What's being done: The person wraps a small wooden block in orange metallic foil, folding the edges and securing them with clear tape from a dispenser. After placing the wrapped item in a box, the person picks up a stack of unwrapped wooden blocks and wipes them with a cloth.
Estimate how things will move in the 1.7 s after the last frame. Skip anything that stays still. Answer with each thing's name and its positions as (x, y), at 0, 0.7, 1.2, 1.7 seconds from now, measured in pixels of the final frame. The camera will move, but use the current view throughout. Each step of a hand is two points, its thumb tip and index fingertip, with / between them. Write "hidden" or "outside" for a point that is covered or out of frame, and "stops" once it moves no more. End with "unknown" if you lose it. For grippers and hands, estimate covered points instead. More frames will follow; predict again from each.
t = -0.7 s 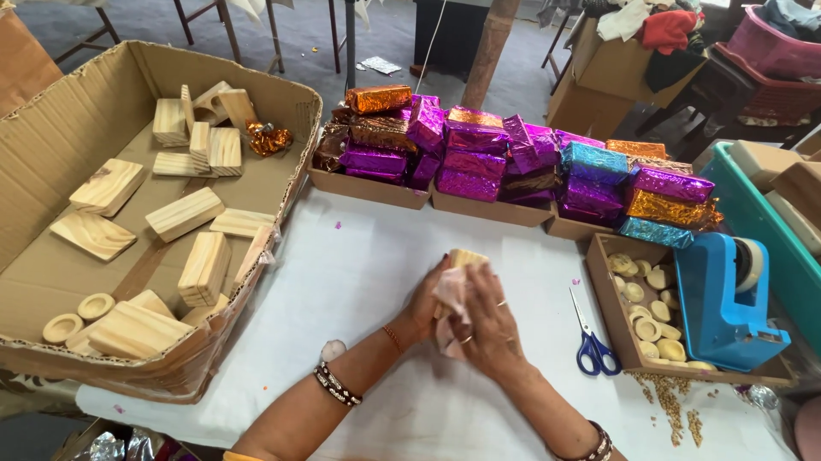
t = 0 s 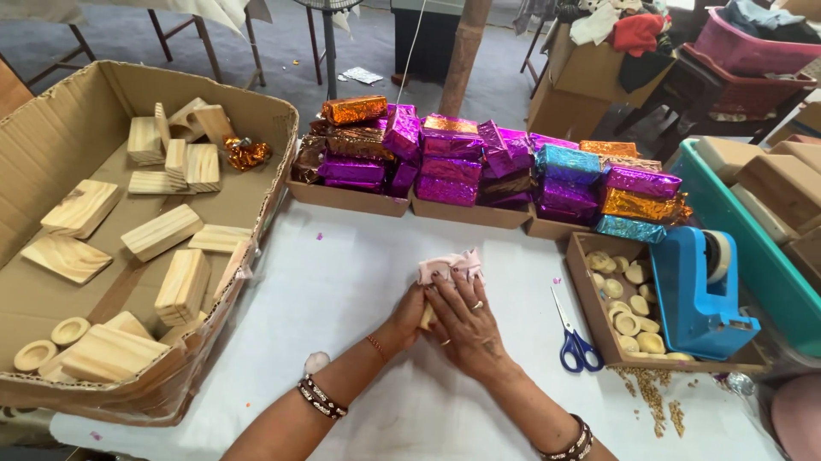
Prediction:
pale wooden block: (434, 305) (459, 286) (476, 287) (465, 302)
light pink cloth: (450, 269) (482, 269) (432, 283) (477, 271)
left hand: (432, 273)/(459, 272) (451, 310)/(447, 274) (459, 315)/(455, 287) (466, 325)/(458, 297)
right hand: (435, 320)/(432, 287) (481, 295)/(485, 274) (452, 299)/(453, 273) (486, 280)/(494, 268)

